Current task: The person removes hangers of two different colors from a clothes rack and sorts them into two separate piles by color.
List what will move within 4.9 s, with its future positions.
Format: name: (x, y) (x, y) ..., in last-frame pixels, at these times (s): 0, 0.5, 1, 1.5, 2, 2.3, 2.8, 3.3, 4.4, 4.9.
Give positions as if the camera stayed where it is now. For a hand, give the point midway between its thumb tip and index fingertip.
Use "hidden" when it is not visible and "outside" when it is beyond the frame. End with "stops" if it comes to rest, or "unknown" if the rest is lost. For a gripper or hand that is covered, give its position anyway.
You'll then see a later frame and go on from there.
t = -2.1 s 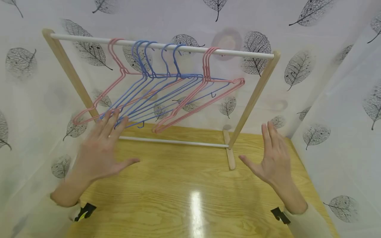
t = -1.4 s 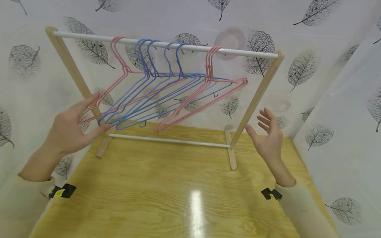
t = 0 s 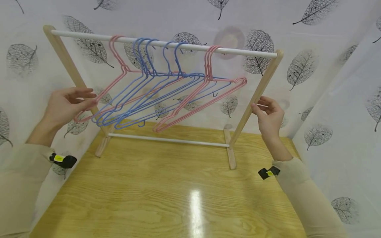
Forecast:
pink wire hanger: (122, 83) (122, 82) (117, 82) (103, 77) (84, 83) (82, 93) (88, 114) (102, 137) (132, 177) (130, 180)
left hand: (95, 97) (96, 99) (84, 95) (67, 90) (43, 98) (38, 107) (49, 126) (68, 149) (100, 175) (101, 177)

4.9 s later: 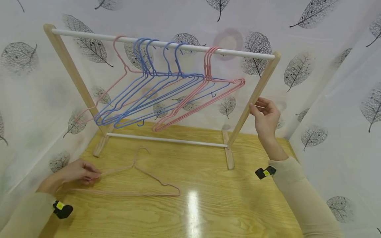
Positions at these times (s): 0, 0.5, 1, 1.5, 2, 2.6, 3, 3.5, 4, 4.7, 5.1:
pink wire hanger: (125, 85) (125, 85) (125, 85) (125, 85) (125, 86) (125, 86) (119, 83) (99, 86) (91, 109) (115, 151) (120, 167)
left hand: (100, 176) (98, 164) (79, 135) (77, 111) (95, 107) (96, 105) (85, 103) (58, 106) (46, 129) (67, 159) (80, 171)

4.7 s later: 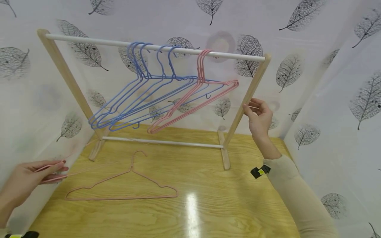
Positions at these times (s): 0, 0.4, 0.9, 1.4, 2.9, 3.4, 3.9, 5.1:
pink wire hanger: (110, 154) (116, 169) (127, 179) (132, 181) stops
blue wire hanger: (136, 93) (136, 93) (136, 93) (136, 93) (136, 93) (136, 93) (137, 93) (100, 97)
left hand: (62, 163) (75, 175) (88, 181) (92, 180) (100, 89) (122, 73) (138, 76) (93, 80)

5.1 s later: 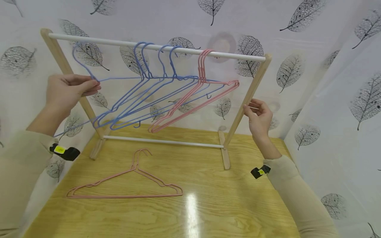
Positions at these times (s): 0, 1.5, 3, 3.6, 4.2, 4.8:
blue wire hanger: (101, 97) (131, 162) (215, 190) (224, 190) stops
left hand: (95, 80) (129, 146) (215, 173) (224, 174) (217, 163) (170, 142)

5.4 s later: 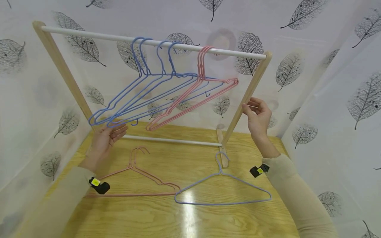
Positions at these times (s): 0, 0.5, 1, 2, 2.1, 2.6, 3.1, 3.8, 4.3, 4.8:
blue notched wire hanger: (140, 89) (140, 88) (144, 89) (144, 89) (144, 89) (128, 84) (97, 103) (102, 142) (125, 161) (151, 176)
left hand: (118, 123) (93, 102) (101, 79) (147, 75) (146, 74) (125, 66) (92, 87) (96, 128) (120, 148) (147, 161)

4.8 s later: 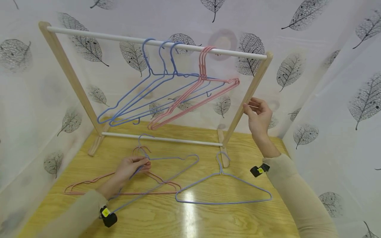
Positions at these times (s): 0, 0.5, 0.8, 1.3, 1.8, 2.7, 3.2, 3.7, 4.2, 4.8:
blue notched wire hanger: (152, 175) (181, 181) (199, 185) (217, 185) (222, 187) stops
blue notched wire hanger: (149, 88) (149, 88) (149, 88) (149, 88) (149, 88) (149, 88) (149, 88) (149, 88) (149, 88) (142, 83)
left hand: (148, 160) (179, 167) (197, 169) (217, 170) (221, 174) (217, 152) (196, 117) (152, 67) (146, 69) (144, 67)

